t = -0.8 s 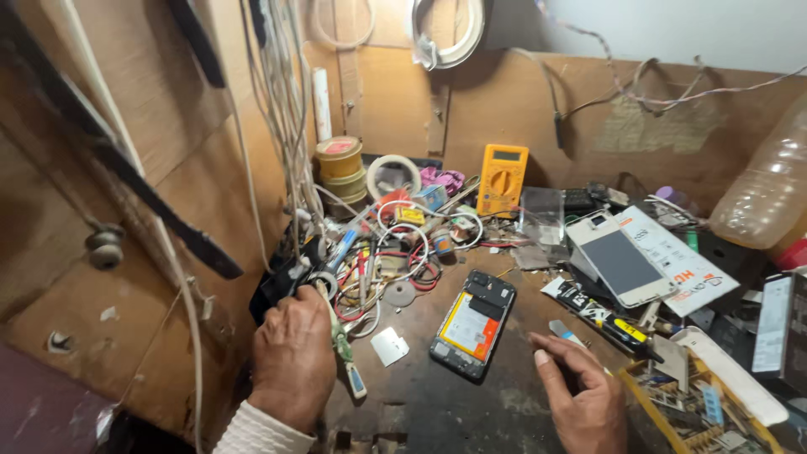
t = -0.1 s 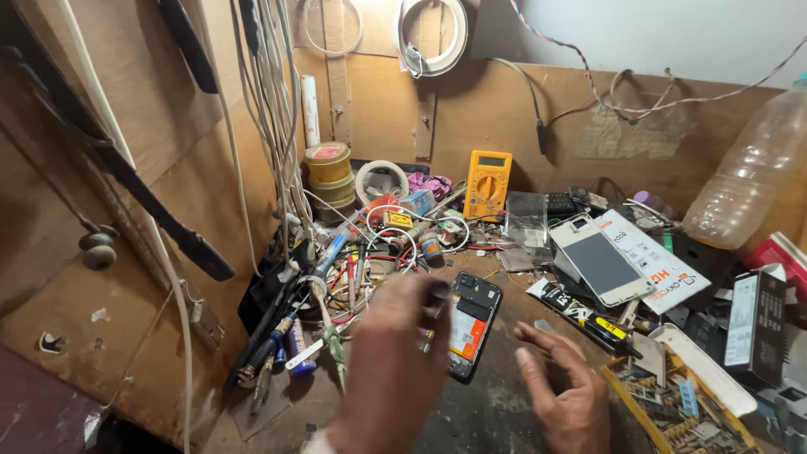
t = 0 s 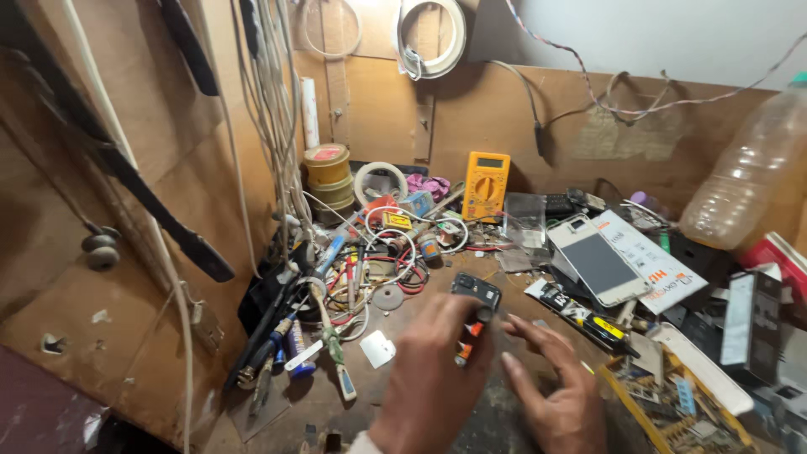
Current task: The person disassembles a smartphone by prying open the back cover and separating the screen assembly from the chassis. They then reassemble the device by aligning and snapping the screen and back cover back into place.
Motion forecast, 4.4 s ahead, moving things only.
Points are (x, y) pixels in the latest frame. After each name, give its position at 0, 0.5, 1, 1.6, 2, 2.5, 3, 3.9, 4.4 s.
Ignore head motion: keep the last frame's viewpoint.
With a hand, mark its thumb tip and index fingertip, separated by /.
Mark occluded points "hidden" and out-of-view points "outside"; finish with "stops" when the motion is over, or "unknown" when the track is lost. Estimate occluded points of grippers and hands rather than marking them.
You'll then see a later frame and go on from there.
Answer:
black smartphone with exposed battery: (469, 320) (469, 320) (473, 317) (456, 306) (463, 329) stops
small yellow screwdriver with black cap: (480, 319) (540, 288) (569, 254) (561, 270) (537, 278) (520, 281) (522, 281) (515, 273) (516, 269)
left hand: (487, 329)/(478, 309) (449, 302)/(432, 286) (483, 342)/(433, 297) (448, 309)/(447, 280) (462, 312)/(455, 276) (460, 314)/(458, 276) (464, 315)/(468, 287) (465, 311)/(474, 286) (464, 308)/(474, 284)
right hand: (511, 362)/(518, 324) (528, 293)/(528, 277) (559, 254)/(559, 240) (555, 269)/(603, 239) (533, 281)/(578, 243) (515, 284)/(552, 245) (516, 284)/(554, 247) (495, 283)/(527, 236) (498, 280)/(532, 234)

